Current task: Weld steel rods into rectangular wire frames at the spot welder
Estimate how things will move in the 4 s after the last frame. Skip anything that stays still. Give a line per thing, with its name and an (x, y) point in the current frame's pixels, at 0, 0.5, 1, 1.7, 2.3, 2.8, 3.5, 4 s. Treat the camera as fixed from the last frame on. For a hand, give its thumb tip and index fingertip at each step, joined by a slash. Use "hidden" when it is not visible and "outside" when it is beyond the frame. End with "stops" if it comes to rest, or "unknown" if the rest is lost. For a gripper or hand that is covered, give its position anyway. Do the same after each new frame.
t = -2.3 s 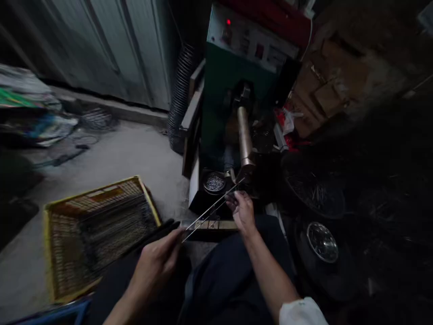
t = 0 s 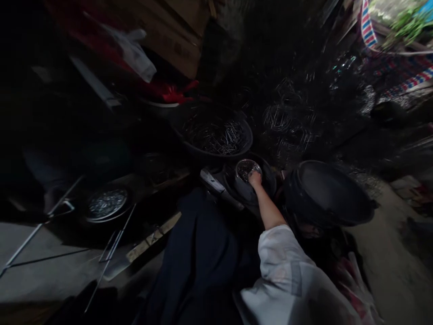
rectangular steel wire frame: hidden hidden (79, 251) (53, 227) (54, 208) (54, 208) (79, 192) hidden
small steel wire piece: hidden (251, 172) (197, 181) (41, 258) (42, 233) (44, 227) (66, 221) hidden
right hand: (249, 175)/(247, 176) (249, 173)/(248, 173) (193, 186)/(197, 187) (22, 267)/(60, 253) (29, 243)/(65, 231) (40, 233)/(62, 228) (66, 232)/(86, 229) outside/(132, 324)

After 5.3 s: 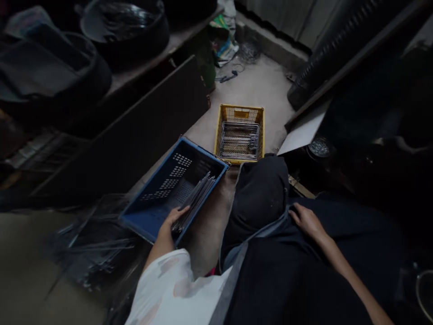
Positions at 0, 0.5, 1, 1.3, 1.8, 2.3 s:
bundle of steel wire frames: hidden (196, 192) (191, 194) (187, 197) (251, 177) (295, 191)

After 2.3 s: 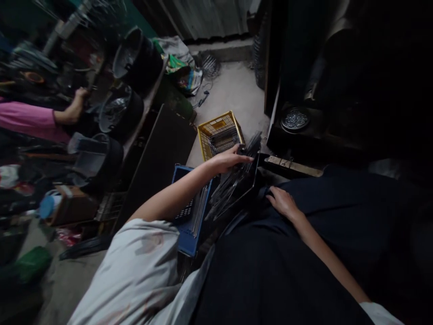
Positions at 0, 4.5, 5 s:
bundle of steel wire frames: (233, 181) (232, 192) (232, 192)
steel rod with bent hook end: hidden (403, 223) (375, 220)
right hand: (268, 195)/(269, 195) (402, 231)/(410, 231) (378, 227)/(391, 214)

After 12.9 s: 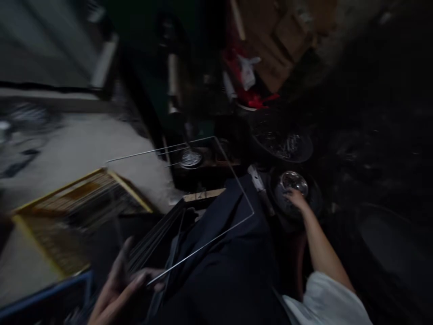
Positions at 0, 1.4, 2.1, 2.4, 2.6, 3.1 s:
rectangular steel wire frame: (179, 203) (190, 183) (186, 178) (177, 153) (171, 127) (168, 113)
steel rod with bent hook end: (189, 155) (191, 165) (188, 161) (185, 149) (175, 124) (170, 111)
left hand: (146, 268)/(133, 241) (155, 233)/(145, 216) (154, 229)/(142, 209) (150, 198)/(136, 180) (142, 166)/(132, 148) (138, 149)/(126, 132)
right hand: (282, 194)/(284, 193) (214, 220)/(199, 201) (209, 216)/(194, 196) (201, 191)/(194, 173) (195, 160)/(192, 146) (191, 144)/(191, 132)

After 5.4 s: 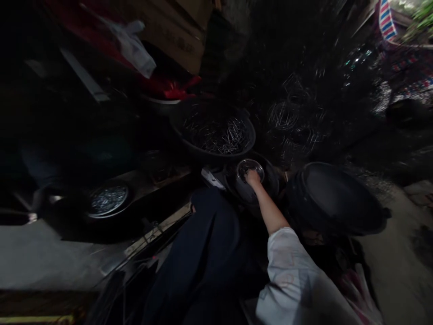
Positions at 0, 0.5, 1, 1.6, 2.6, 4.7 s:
rectangular steel wire frame: hidden hidden (57, 289) outside outside hidden
small steel wire piece: hidden (252, 170) (235, 164) (66, 231) (19, 235) hidden
right hand: (246, 175)/(247, 173) (251, 173)/(251, 172) (236, 166)/(237, 165) (59, 235)/(83, 230) (9, 247)/(52, 232) (247, 176)/(246, 174)

